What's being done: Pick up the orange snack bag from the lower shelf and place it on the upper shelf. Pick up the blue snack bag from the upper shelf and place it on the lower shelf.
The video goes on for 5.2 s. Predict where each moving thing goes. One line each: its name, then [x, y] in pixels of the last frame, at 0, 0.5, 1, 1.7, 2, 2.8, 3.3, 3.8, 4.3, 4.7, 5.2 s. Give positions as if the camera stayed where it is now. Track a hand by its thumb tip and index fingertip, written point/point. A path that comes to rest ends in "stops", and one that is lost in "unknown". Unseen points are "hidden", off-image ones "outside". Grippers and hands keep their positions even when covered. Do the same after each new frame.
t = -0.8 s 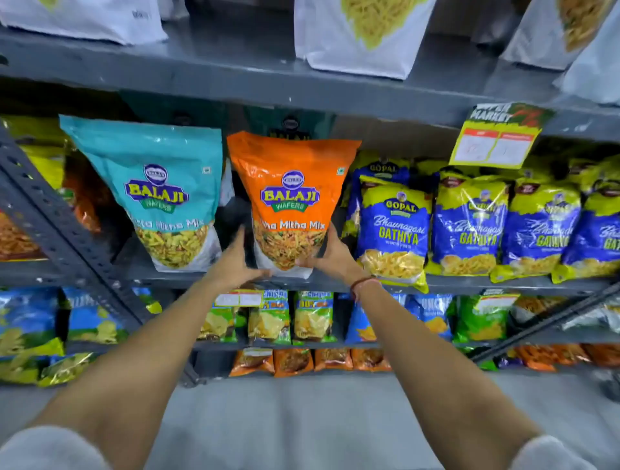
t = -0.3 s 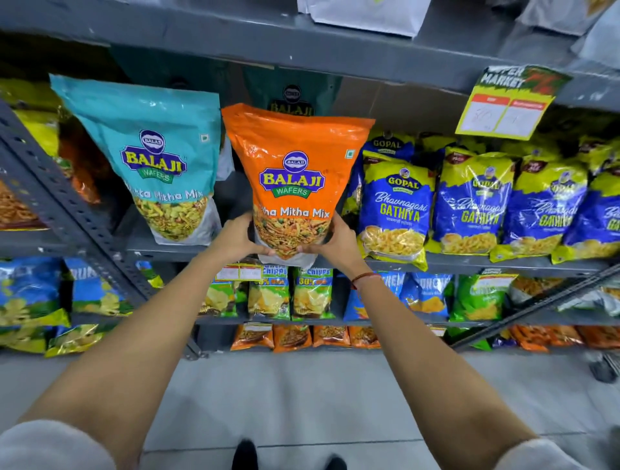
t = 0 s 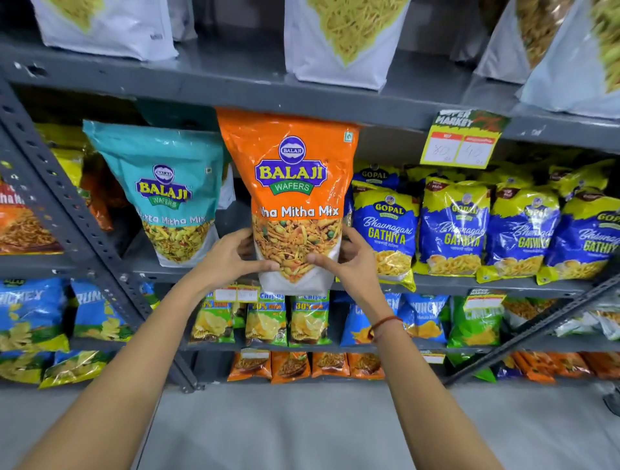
orange Balaji Tikha Mitha Mix bag: [294, 199] [323, 245] [427, 122] outside outside outside stops
teal-blue Balaji Khatta Mitha Mix bag: [581, 53] [581, 53] [581, 53] [581, 53] [581, 53] outside outside outside [383, 220] [304, 209] [288, 209]
left hand: [283, 267]/[276, 236] [312, 332]/[307, 298] [379, 261]/[371, 210] [502, 52]/[493, 2] [478, 44]/outside outside/[595, 41] outside outside/[608, 163] [357, 280]/[352, 239] [288, 258]/[276, 226] [271, 252]/[264, 222]
right hand: [308, 260]/[325, 228] [353, 307]/[364, 256] [445, 244]/[470, 184] [580, 30]/outside [544, 25]/[562, 1] outside outside outside [371, 278]/[396, 246] [296, 259]/[319, 229] [287, 250]/[306, 225]

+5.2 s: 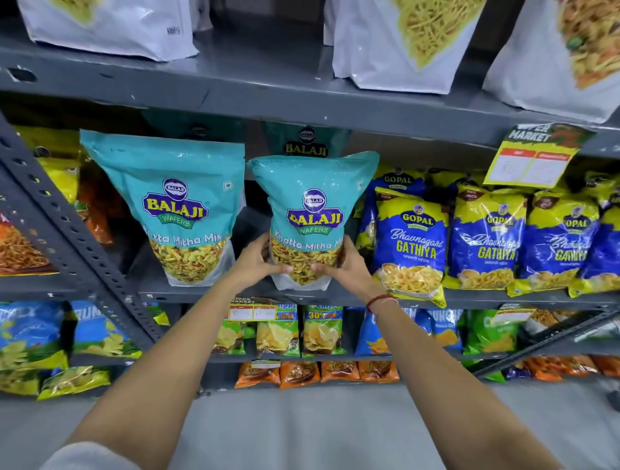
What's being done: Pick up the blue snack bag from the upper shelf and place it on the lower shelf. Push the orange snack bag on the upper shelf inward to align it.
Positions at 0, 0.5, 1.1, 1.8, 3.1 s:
orange Balaji Tikha Mitha Mix bag: [567, 50] [567, 50] [567, 50] outside outside
teal-blue Balaji Khatta Mitha Mix bag: [310, 221] [308, 219] [376, 218] stops
left hand: [294, 271]/[283, 235] [293, 271]/[280, 233] [437, 123]/[448, 93] [551, 91]/[522, 38] outside/[602, 62]
right hand: [310, 267]/[328, 238] [309, 267]/[329, 237] [483, 159]/[493, 138] [597, 79]/outside outside

